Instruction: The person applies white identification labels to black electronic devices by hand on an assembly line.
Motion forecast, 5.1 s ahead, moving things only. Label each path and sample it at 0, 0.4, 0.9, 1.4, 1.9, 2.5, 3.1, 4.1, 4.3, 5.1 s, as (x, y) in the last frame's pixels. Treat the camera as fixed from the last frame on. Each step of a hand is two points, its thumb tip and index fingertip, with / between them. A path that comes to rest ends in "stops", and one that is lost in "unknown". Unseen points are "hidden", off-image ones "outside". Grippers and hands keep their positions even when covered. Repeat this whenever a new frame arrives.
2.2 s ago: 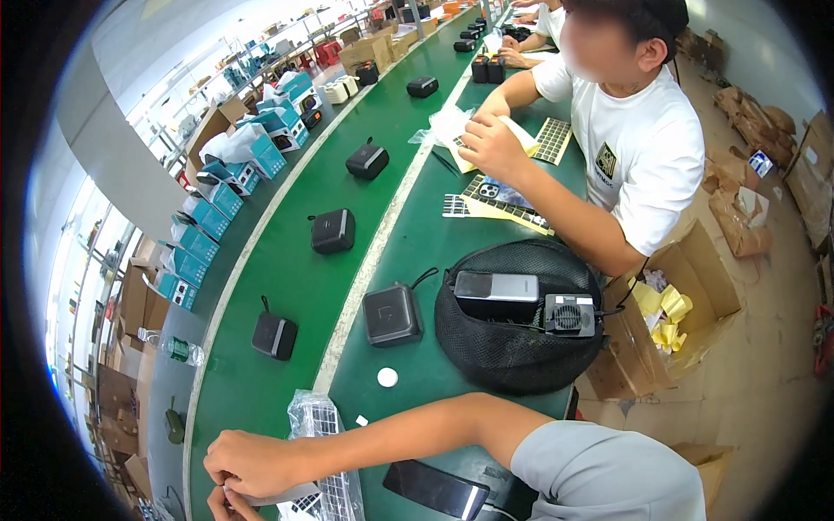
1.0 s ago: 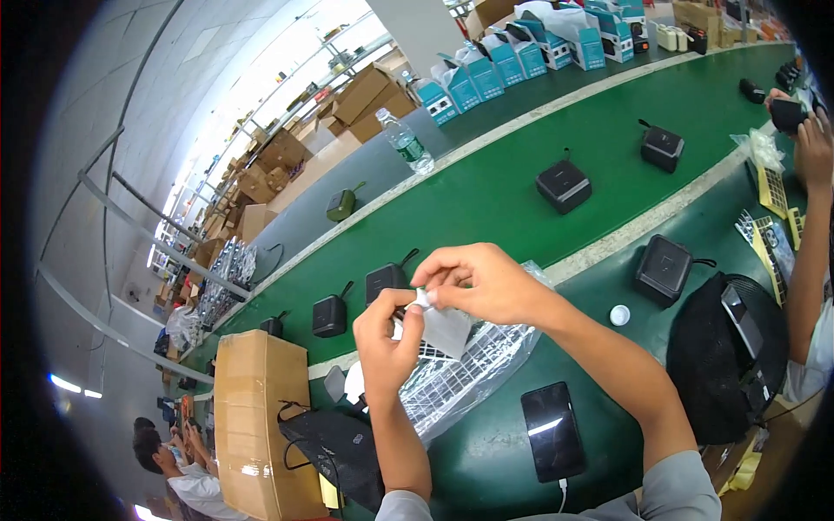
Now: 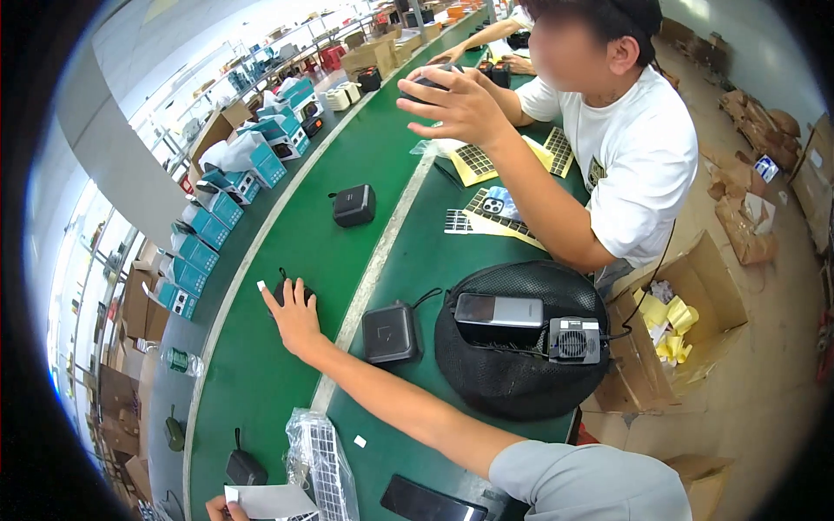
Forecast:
white label backing strip: (268, 500) (272, 497) (277, 502) (268, 516) outside outside (259, 502) (271, 510) (267, 513) outside
black portable speaker with strap: (292, 294) (279, 341) (287, 339) (279, 336) (289, 321) (299, 304) (314, 234) stops
left hand: (226, 504)/(229, 506) (228, 514)/(228, 514) (230, 520)/(228, 519) outside outside outside (248, 508)/(224, 496) (253, 494)/(240, 492) (246, 507)/(236, 506) outside
right hand: (277, 338)/(259, 289) (259, 354)/(239, 325) (248, 348)/(238, 320) (275, 314)/(281, 314) (284, 300)/(301, 297) (295, 287)/(309, 279) (241, 321)/(244, 314) (247, 490)/(233, 488) (234, 465)/(227, 464) (271, 353)/(284, 347)

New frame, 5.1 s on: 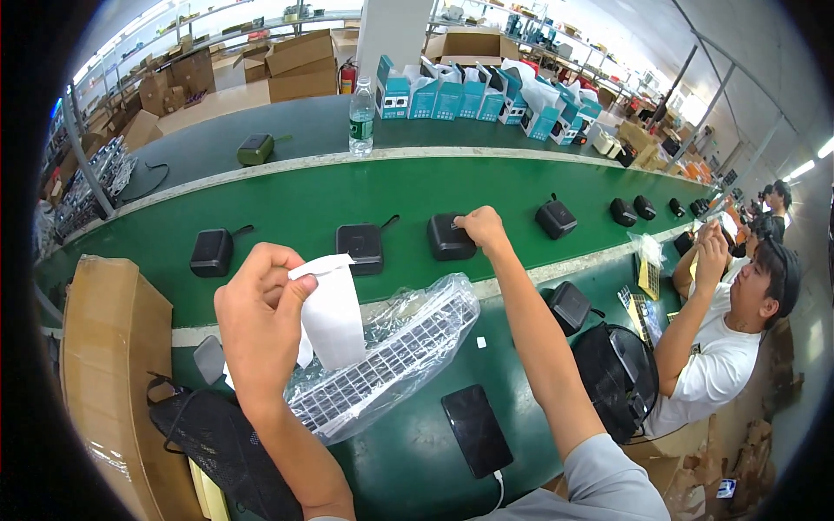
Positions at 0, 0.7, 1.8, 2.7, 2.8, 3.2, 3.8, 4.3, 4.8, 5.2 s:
white label backing strip: (331, 310) (355, 309) (354, 317) (408, 297) (413, 295) (407, 303) (407, 307) (408, 313) (420, 313) (424, 315)
left hand: (305, 281)/(294, 273) (332, 271)/(329, 270) (319, 263)/(320, 240) (377, 269)/(366, 216) (389, 272)/(373, 219) (389, 282)/(375, 242) (386, 281)/(369, 242) (403, 279)/(394, 266) (416, 283)/(415, 271) (410, 285)/(416, 271)
right hand: (454, 222)/(464, 230) (496, 214)/(498, 218) (380, 271)/(370, 273) (425, 268)/(416, 265) (427, 262)/(417, 260) (424, 261)/(424, 248) (414, 272)/(414, 258) (413, 279)/(413, 265) (425, 270)/(428, 267) (432, 272)/(442, 258)

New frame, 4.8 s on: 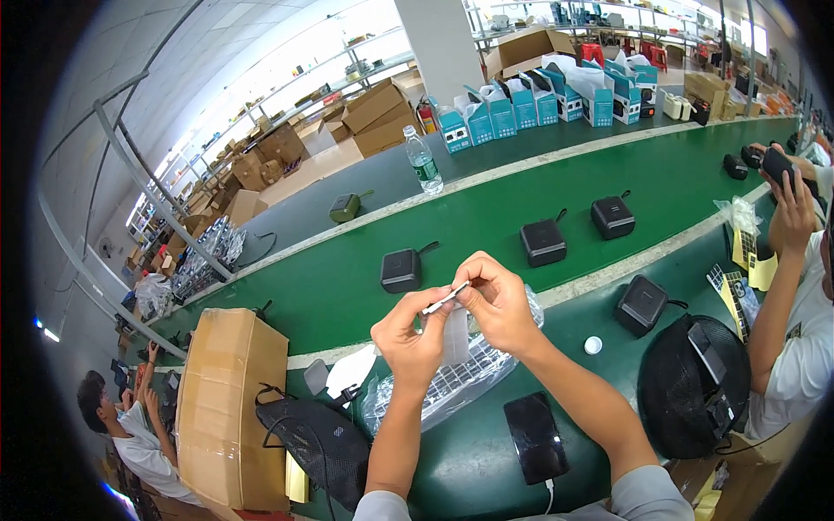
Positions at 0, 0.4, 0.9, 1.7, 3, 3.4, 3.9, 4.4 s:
white label backing strip: (452, 326) (454, 327) (461, 297) (387, 318) (417, 353) (424, 356) (386, 344) (384, 337)
torn scrap of white backing paper: hidden hidden (506, 276) (439, 309) stops
black portable speaker with strap: (400, 270) (400, 270) (400, 270) (400, 270) (400, 270) (400, 270) (487, 243) (503, 233)
left hand: (449, 301)/(442, 292) (445, 303)/(441, 291) (469, 294)/(461, 284) (369, 286)/(365, 284) (417, 318)/(409, 316) (419, 312)/(413, 316) (367, 300)/(370, 313) (367, 297)/(370, 304)
right hand: (453, 289)/(455, 287) (456, 291)/(463, 277) (512, 284)/(513, 280) (587, 210)/(597, 223) (431, 315)/(430, 300) (437, 317)/(441, 309) (475, 240)/(503, 201) (506, 211)/(515, 216)

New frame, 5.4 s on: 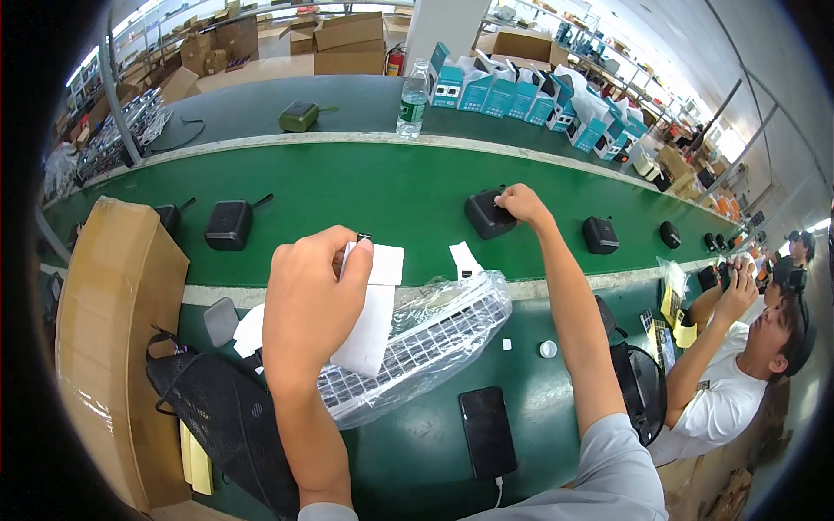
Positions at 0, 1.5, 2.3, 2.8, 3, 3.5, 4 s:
white label backing strip: (371, 305) (369, 305) (456, 329) (442, 343) (445, 348) (436, 317) (461, 301)
torn scrap of white backing paper: (464, 259) (506, 264) (535, 301) (557, 329) stops
black portable speaker with strap: (490, 214) (518, 205) stops
small identification label: hidden hidden hidden hidden hidden (467, 240) (515, 236)
left hand: (363, 245)/(352, 262) (359, 239)/(338, 259) (463, 292)/(457, 266) (460, 296)/(430, 284) (462, 318)/(451, 292) (424, 275)/(425, 251) (447, 300)/(440, 257)
right hand: (496, 199)/(504, 206) (493, 271)/(510, 264) (523, 291)/(527, 264) (483, 293)/(486, 291) (480, 289)/(483, 292) (459, 315)/(472, 249) (511, 265)/(519, 251)

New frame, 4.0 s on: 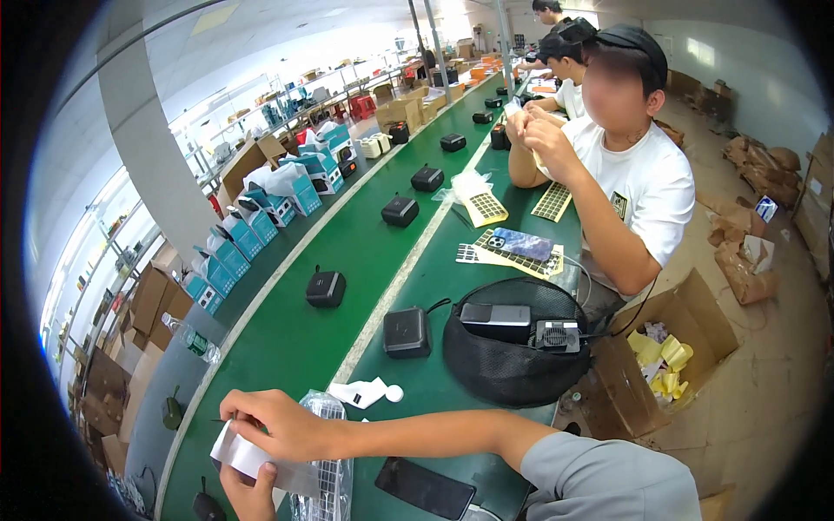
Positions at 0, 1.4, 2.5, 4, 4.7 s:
white label backing strip: (261, 462) (259, 445) (262, 440) outside outside
small identification label: (219, 421) (225, 390) (238, 389) (270, 378) hidden
left hand: (266, 463)/(248, 442) (253, 439)/(242, 436) (256, 448)/(250, 443) outside outside
right hand: (237, 432)/(231, 421) (255, 436)/(234, 391) (262, 429)/(243, 388) (269, 376)/(280, 377) (282, 368)/(295, 365)

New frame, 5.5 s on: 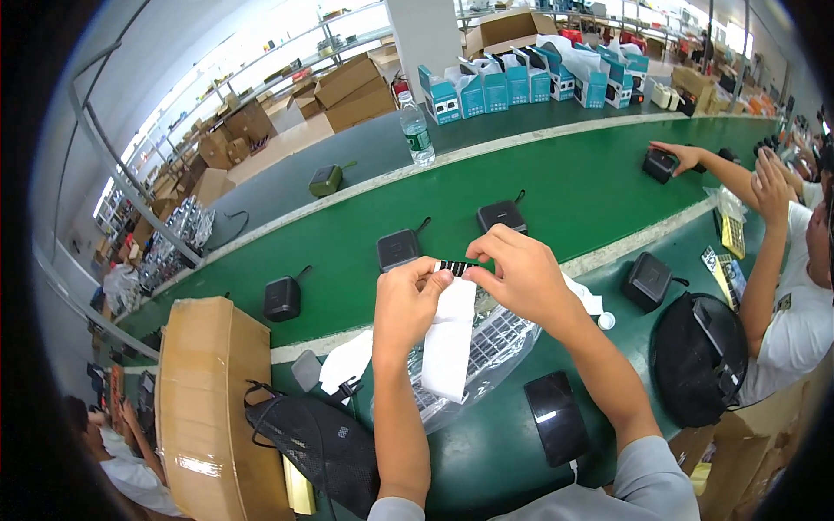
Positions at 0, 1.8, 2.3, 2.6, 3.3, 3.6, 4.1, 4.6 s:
white label backing strip: (450, 328) (456, 332) (397, 329) (382, 333) (376, 334) (378, 334) (380, 333) (401, 328)
black portable speaker with strap: (399, 250) (399, 250) (399, 250) (453, 233) (473, 227) (482, 223) (495, 219) (485, 223)
left hand: (449, 271)/(441, 275) (474, 298)/(469, 273) (390, 281)/(381, 261) (371, 286)/(361, 266) (369, 289)/(360, 268) (369, 290)/(360, 269) (371, 291)/(363, 269) (405, 289)/(389, 259)
right hand: (470, 276)/(475, 261) (485, 262)/(481, 254) (477, 214)/(487, 195) (460, 229)/(466, 199) (476, 208)/(488, 213) (484, 209)/(495, 210) (495, 207)/(508, 207) (491, 224)/(493, 218)

